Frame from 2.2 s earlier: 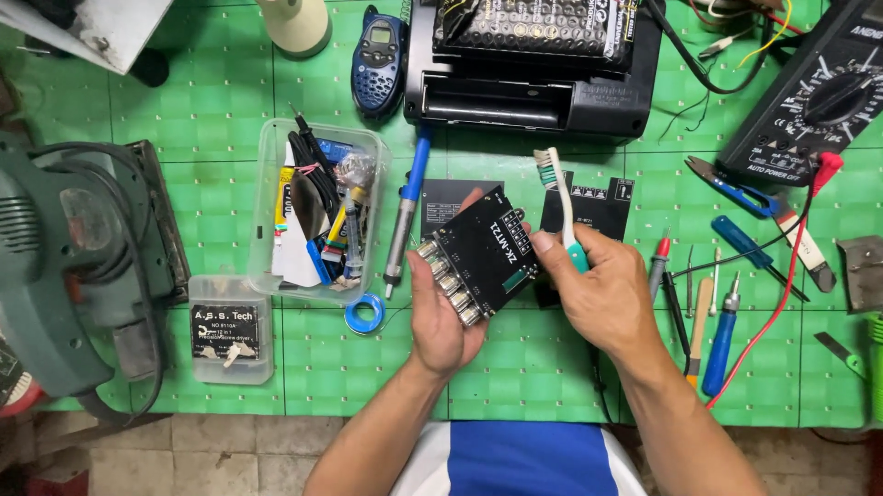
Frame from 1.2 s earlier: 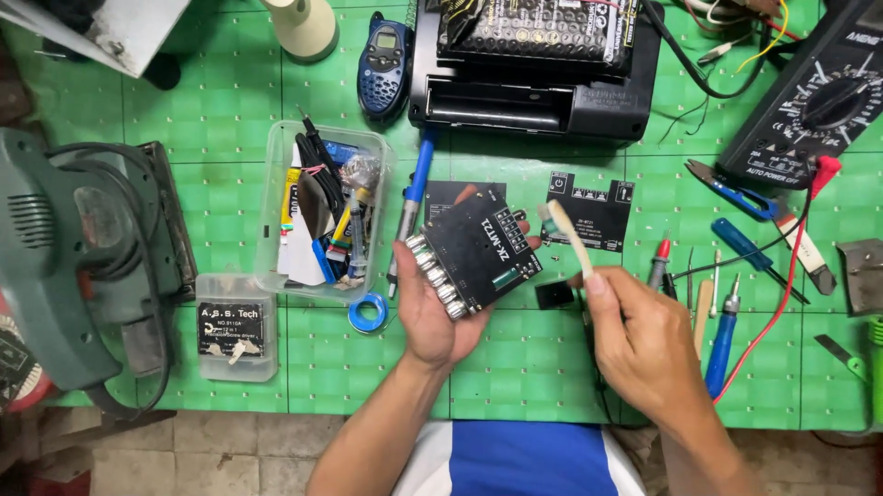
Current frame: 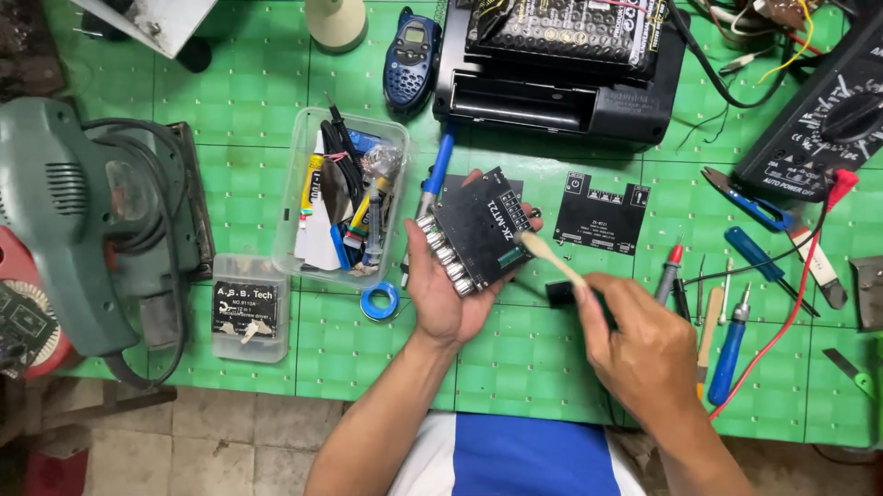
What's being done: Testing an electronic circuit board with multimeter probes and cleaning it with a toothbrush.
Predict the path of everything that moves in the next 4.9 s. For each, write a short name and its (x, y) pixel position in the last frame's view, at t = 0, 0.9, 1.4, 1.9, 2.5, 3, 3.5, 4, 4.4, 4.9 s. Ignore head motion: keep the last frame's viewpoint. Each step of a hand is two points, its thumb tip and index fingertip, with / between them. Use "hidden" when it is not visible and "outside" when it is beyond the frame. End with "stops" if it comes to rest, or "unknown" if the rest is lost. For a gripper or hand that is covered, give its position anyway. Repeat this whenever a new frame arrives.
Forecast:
white and teal toothbrush: (577, 280) (582, 279) (603, 274) (582, 287) (606, 284) (602, 284) (578, 292) (635, 293) (711, 346) (602, 326)
right hand: (582, 289)/(587, 285) (586, 285)/(592, 276) (607, 279)/(610, 277) (588, 297)/(593, 288) (610, 297)/(612, 294) (607, 296)/(611, 286) (583, 307)/(586, 298) (643, 312)/(645, 303) (711, 358)/(724, 345) (606, 349)/(606, 323)

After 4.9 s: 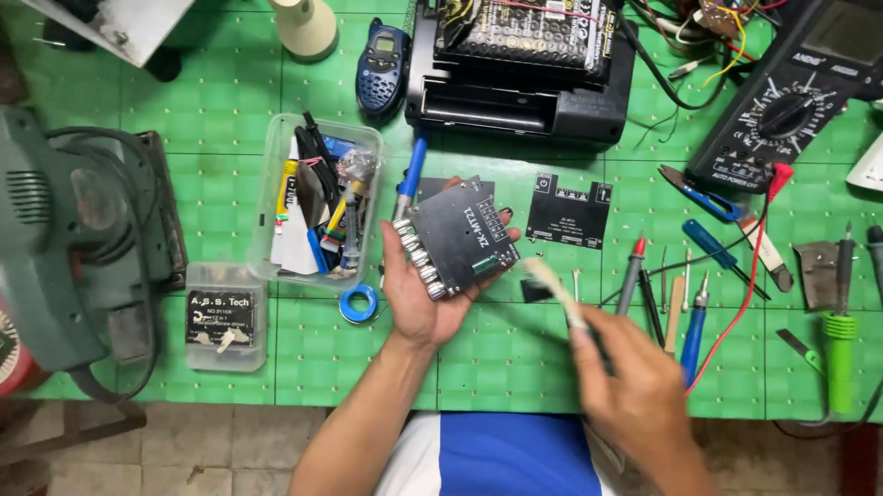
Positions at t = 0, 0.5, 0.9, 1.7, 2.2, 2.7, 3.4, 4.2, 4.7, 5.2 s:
black ZK-MT21 circuit board: (457, 237) (457, 240) (460, 241) (465, 244) (468, 254) (467, 244) (464, 243) (466, 243) (486, 245) (491, 243)
white and teal toothbrush: (574, 314) (571, 269) (546, 265) (538, 234) (570, 251) (706, 271) (708, 308) (685, 318) stops
left hand: (384, 222)/(458, 182) (386, 224)/(462, 185) (389, 224)/(463, 187) (396, 221)/(472, 188) (394, 227)/(482, 192) (392, 222)/(479, 188) (394, 221)/(474, 188) (397, 214)/(474, 186) (415, 218)/(473, 194) (443, 226)/(462, 229)
right hand: (579, 336)/(578, 311) (575, 289)/(574, 269) (552, 287)/(552, 268) (543, 253)/(543, 235) (577, 268)/(572, 248) (704, 291)/(717, 272) (709, 325)/(714, 312) (528, 262)/(512, 257) (542, 273)/(527, 265) (543, 276)/(525, 273)

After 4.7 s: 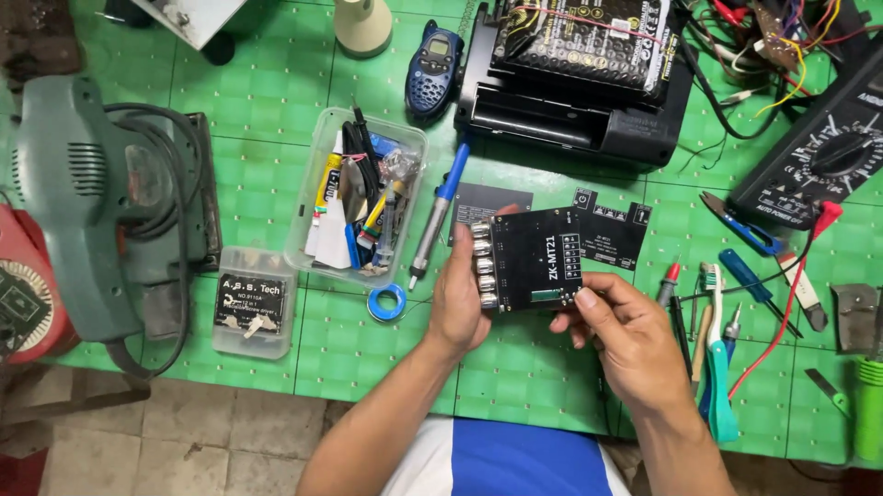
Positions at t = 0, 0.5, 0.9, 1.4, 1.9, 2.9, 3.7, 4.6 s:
black ZK-MT21 circuit board: (527, 259) (532, 258) (533, 259) (536, 262) (538, 262) (509, 271) (509, 262) (490, 247)
left hand: (460, 226)/(518, 207) (487, 236)/(504, 241) (488, 237)/(505, 246) (493, 239)/(503, 264) (502, 242)/(492, 280) (449, 261)/(482, 198) (440, 225)/(493, 215) (432, 220)/(473, 209)
right hand: (581, 293)/(564, 283) (582, 296)/(562, 291) (580, 300)/(564, 291) (581, 303)/(570, 295) (584, 307)/(575, 297) (548, 324)/(571, 305) (588, 288)/(572, 288) (668, 352)/(667, 336)

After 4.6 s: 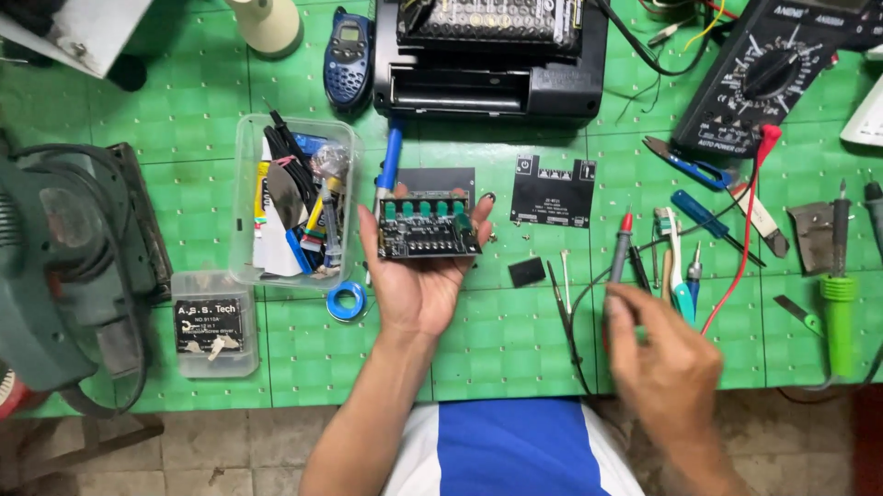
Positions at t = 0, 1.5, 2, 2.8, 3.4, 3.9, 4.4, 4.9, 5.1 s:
black ZK-MT21 circuit board: (426, 227) (418, 217) (425, 218) (440, 220) (447, 224) (444, 222) (443, 225) (442, 232) (448, 237)
cotton swab: (566, 280) (566, 280) (566, 280) (576, 248) (514, 257) (535, 260) (513, 250) (532, 263) (521, 268)
small black heatsink: (526, 271) (484, 288) stops
left hand: (360, 210)/(403, 193) (346, 202)/(393, 173) (355, 204)/(402, 174) (364, 206)/(413, 186) (377, 212)/(417, 188) (372, 208)/(416, 186) (369, 211)/(418, 173) (387, 222)/(410, 156) (394, 230)/(417, 161)
right hand: (617, 302)/(615, 287) (496, 297)/(494, 271) (591, 293)/(592, 289) (582, 251)/(584, 247) (511, 251)/(514, 246) (524, 251)/(528, 248) (519, 242)/(512, 253) (534, 263)/(529, 252) (527, 268)/(526, 259)

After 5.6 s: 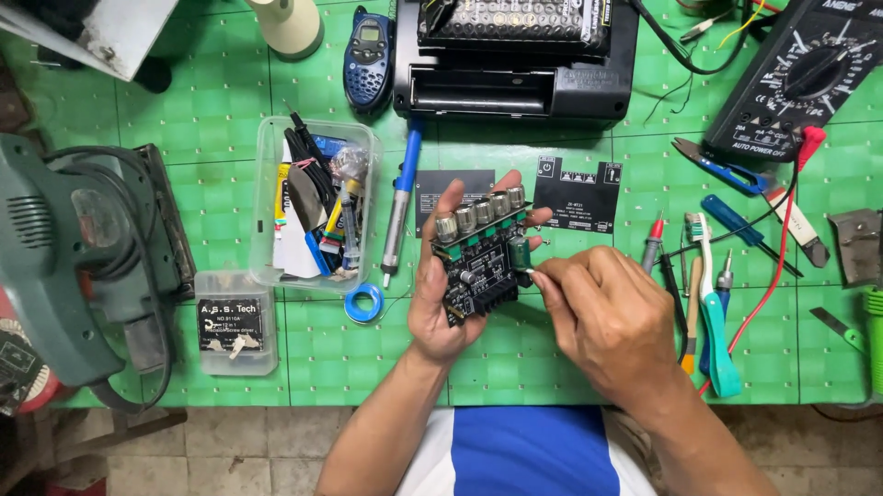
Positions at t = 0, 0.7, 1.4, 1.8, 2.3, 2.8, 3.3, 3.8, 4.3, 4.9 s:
black ZK-MT21 circuit board: (481, 256) (483, 263) (466, 243) (467, 243) (469, 247) (465, 243) (464, 240) (467, 244) (461, 238) (463, 246)
cotton swab: (535, 273) (538, 279) (529, 298) (517, 295) (509, 289) (516, 305) (517, 316) (515, 318) (512, 319) (514, 306)
left hand: (436, 263)/(462, 187) (443, 275)/(467, 197) (402, 224)/(442, 169) (403, 228)/(441, 171) (403, 228)/(444, 171) (402, 227)/(440, 170) (401, 216)/(441, 165) (403, 224)/(443, 166) (398, 220)/(435, 167) (403, 233)/(439, 173)
right hand: (538, 269)/(546, 273) (538, 277)/(554, 283) (533, 301)/(538, 290) (519, 300)/(531, 303) (517, 297)/(516, 286) (521, 309)/(526, 304) (521, 322)/(526, 315) (516, 324)/(523, 318) (517, 323)/(522, 321) (517, 312)/(522, 311)

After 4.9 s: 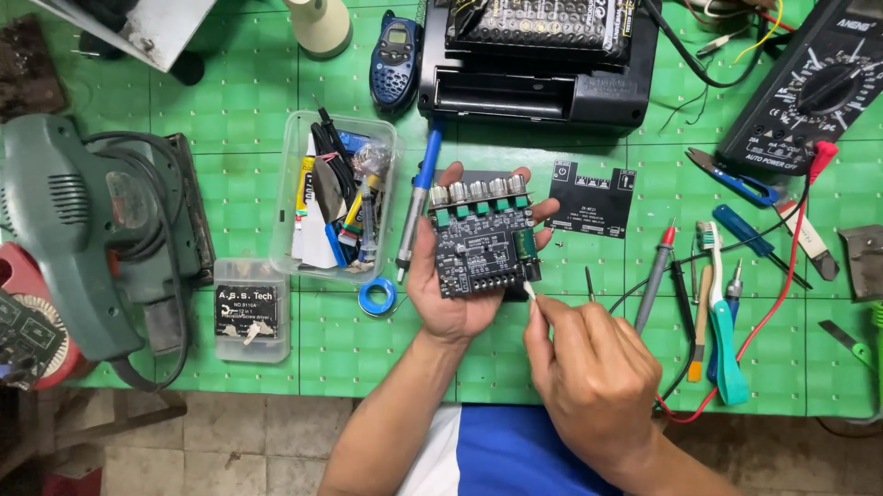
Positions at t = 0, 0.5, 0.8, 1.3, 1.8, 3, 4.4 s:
cotton swab: (533, 296) (521, 285) (531, 296) (555, 320) (557, 288) (566, 292) (462, 292)
left hand: (426, 223)/(462, 168) (423, 212)/(457, 162) (421, 212)/(458, 163) (420, 207)/(458, 160) (424, 203)/(467, 161) stops
right hand: (534, 303)/(539, 303) (522, 292)/(527, 287) (532, 304)/(539, 304) (551, 322)/(557, 315) (554, 286)/(557, 279) (565, 288)/(564, 283) (463, 304)/(473, 293)

